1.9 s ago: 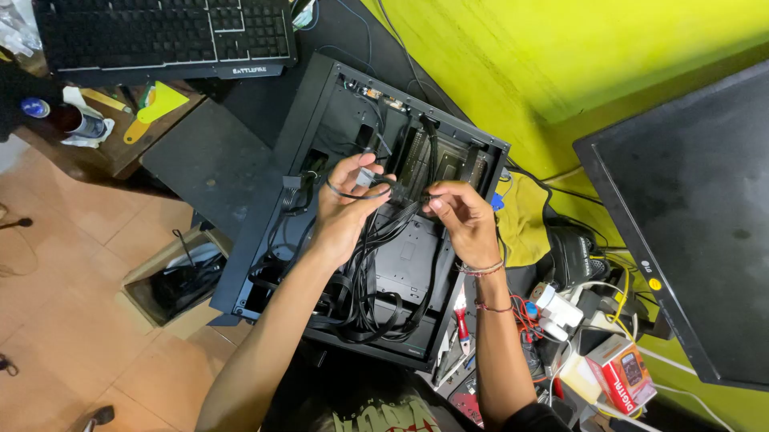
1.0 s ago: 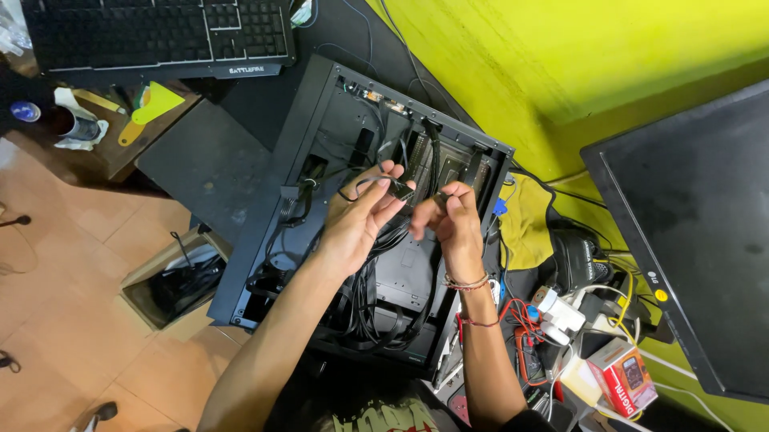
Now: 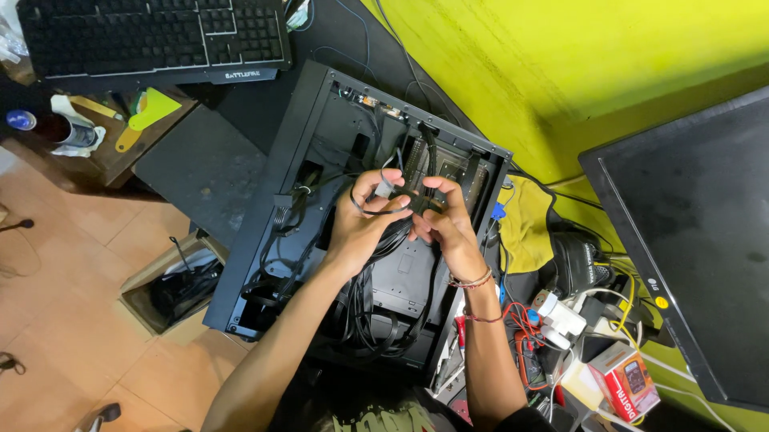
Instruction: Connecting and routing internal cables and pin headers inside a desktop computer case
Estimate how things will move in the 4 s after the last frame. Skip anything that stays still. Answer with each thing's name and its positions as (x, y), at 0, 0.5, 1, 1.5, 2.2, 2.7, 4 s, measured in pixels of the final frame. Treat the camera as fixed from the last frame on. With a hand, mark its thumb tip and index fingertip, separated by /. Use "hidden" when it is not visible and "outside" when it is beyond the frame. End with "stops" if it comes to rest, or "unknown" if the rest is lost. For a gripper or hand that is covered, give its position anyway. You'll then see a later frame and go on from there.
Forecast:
black power cable with white-tagged connector: (402, 198) (407, 213) (403, 213) (404, 213) (404, 213) (406, 211) (408, 205)
left hand: (408, 201)/(397, 173) (423, 233)/(416, 213) (416, 222)/(414, 203) (416, 224)/(415, 207) (417, 228)/(416, 206) (417, 224)/(420, 204) (412, 219)/(417, 200)
right hand: (430, 215)/(426, 183) (433, 212)/(423, 195) (431, 214)/(433, 202) (429, 214)/(435, 200) (441, 215)/(451, 208) (437, 215)/(447, 207) (435, 216)/(419, 217)

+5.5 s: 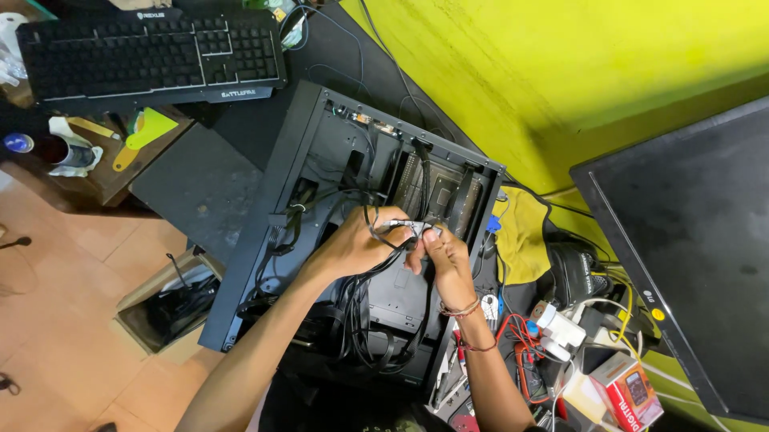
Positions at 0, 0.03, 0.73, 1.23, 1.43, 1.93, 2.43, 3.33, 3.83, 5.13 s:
black power cable with white-tagged connector: (402, 224) (403, 224) (405, 229) (414, 231) (419, 239) (411, 240) (422, 244) (401, 220) (404, 214) (440, 256)
black cable with small black plug: (428, 229) (428, 229) (430, 232) (440, 236) (447, 242) (438, 247) (456, 249) (440, 228) (440, 225) (462, 274)
left hand: (405, 232)/(412, 237) (406, 231)/(412, 237) (403, 234)/(412, 239) (408, 236)/(413, 243) (416, 244)/(425, 246) (408, 244)/(417, 246) (414, 250)/(426, 255) (435, 230)/(407, 232) (437, 229)/(432, 234) (455, 269)/(439, 253)
right hand: (430, 230)/(414, 255) (431, 229)/(414, 254) (431, 234)/(414, 258) (451, 238)/(438, 266) (457, 240)/(449, 269) (446, 243)/(443, 264) (461, 245)/(462, 268) (440, 240)/(425, 253) (441, 236)/(427, 253) (467, 291)/(457, 285)

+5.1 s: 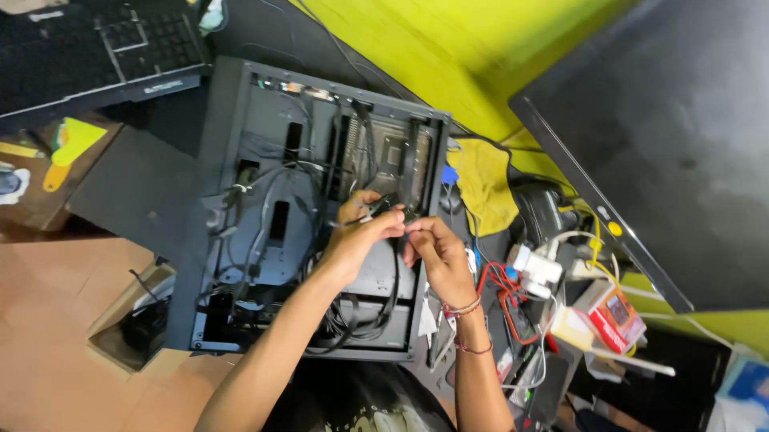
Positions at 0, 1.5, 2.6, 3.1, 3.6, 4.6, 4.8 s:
black power cable with white-tagged connector: (384, 205) (440, 227) stops
metal tweezers: hidden (447, 338) (447, 338) (447, 338) (463, 359) (473, 333) (465, 311)
left hand: (403, 215)/(387, 204) (456, 288)/(421, 235) (470, 355)/(469, 350) (469, 356)/(467, 350) (486, 360)/(482, 355) (474, 335)/(477, 338) (473, 346)/(476, 347)
right hand: (416, 234)/(406, 230) (475, 322)/(468, 313) (457, 360)/(458, 362) (465, 366)/(467, 370) (481, 389)/(478, 375) (489, 339)/(488, 333) (481, 321)/(476, 314)

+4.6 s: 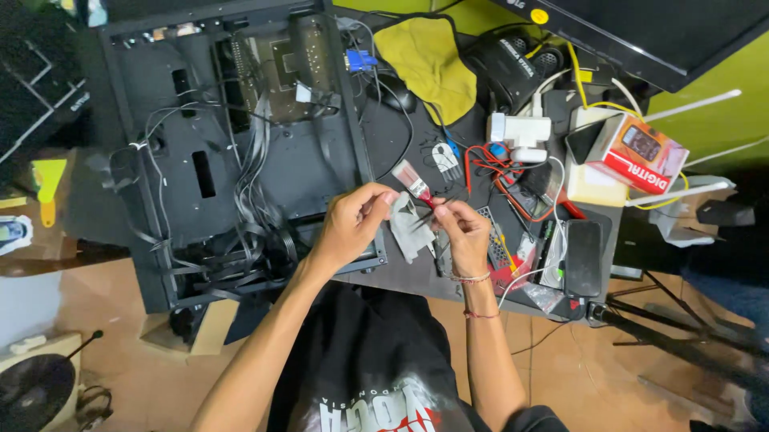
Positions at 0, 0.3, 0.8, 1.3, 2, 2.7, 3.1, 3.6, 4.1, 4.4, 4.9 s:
black power cable with white-tagged connector: (318, 97) (318, 97) (318, 97) (318, 97) (308, 94) (205, 67) (145, 47) (133, 58) (133, 69) (136, 71) (137, 74)
metal tweezers: (436, 212) (416, 192) (345, 150) (335, 112) (372, 76) (321, 55) (274, 24) (271, 46) (269, 58) (261, 62) (256, 66)
left hand: (389, 197)/(397, 200) (360, 197)/(371, 200) unknown
right hand: (438, 206)/(435, 201) (416, 189)/(412, 185) (326, 148)/(322, 143) (315, 103)/(310, 106) (347, 64)/(354, 59) (287, 37)/(297, 31) (212, 0)/outside (185, 18)/(203, 20) (178, 30)/(200, 31) (158, 29)/(189, 33) (152, 34)/(180, 37)

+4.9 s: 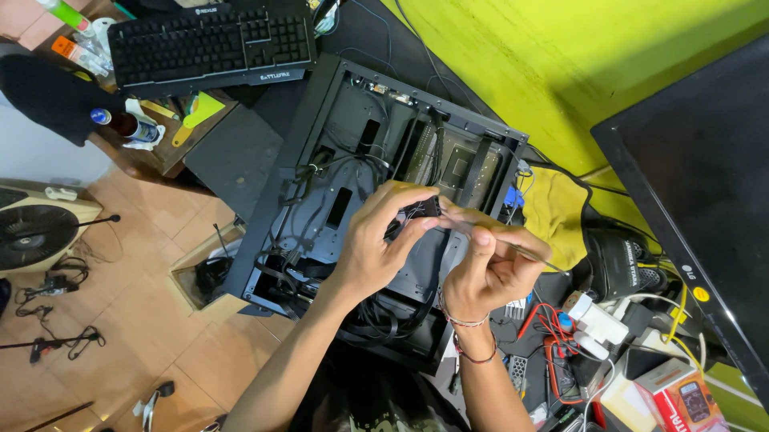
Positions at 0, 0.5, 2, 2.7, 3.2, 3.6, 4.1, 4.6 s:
black power cable with white-tagged connector: (427, 208) (421, 211) (415, 202) (413, 206) (409, 206) (410, 205) (415, 210) (408, 212)
metal tweezers: (505, 244) (502, 237) (500, 217) (500, 218) (495, 229) (496, 234) (503, 243) (494, 246)
left hand: (432, 219)/(434, 196) (426, 219)/(432, 196) (419, 211)/(431, 182) (418, 217)/(427, 188) (412, 217)/(421, 187) (416, 218)/(422, 190) (419, 217)/(426, 191) (413, 220)/(417, 194)
right hand: (486, 228)/(497, 232) (477, 222)/(485, 227) (480, 208)/(482, 210) (484, 209)/(484, 212) (475, 215)/(478, 217) (472, 218)/(480, 220) (488, 232)/(494, 232) (476, 233)/(482, 234)

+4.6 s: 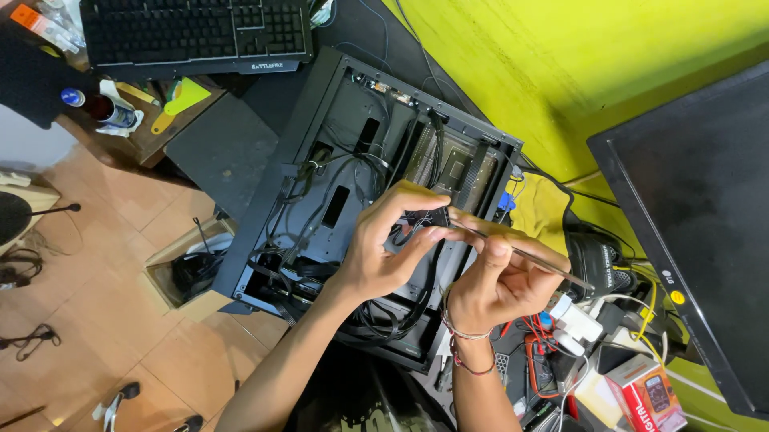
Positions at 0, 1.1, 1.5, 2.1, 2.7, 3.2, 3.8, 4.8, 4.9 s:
black power cable with white-tagged connector: (436, 217) (420, 222) (408, 224) (428, 213) (425, 233) (410, 239) (418, 251) (422, 271) (435, 270)
metal tweezers: (523, 253) (484, 249) (475, 214) (464, 215) (454, 215) (433, 222) (444, 233) (449, 256) (463, 260)
left hand: (442, 226)/(448, 200) (425, 231)/(431, 208) (408, 236)/(415, 213) (370, 208)/(362, 171) (358, 226)/(362, 210) (353, 241)/(358, 212) (307, 249)/(308, 211) (370, 304)/(375, 272) (376, 318)/(384, 287)
right hand: (505, 241)/(509, 242) (466, 233)/(485, 234) (462, 222)/(465, 224) (439, 227)/(463, 220) (431, 224)/(432, 219) (416, 235)/(406, 225) (424, 242)/(413, 237) (429, 264)/(427, 255) (443, 265)/(443, 259)

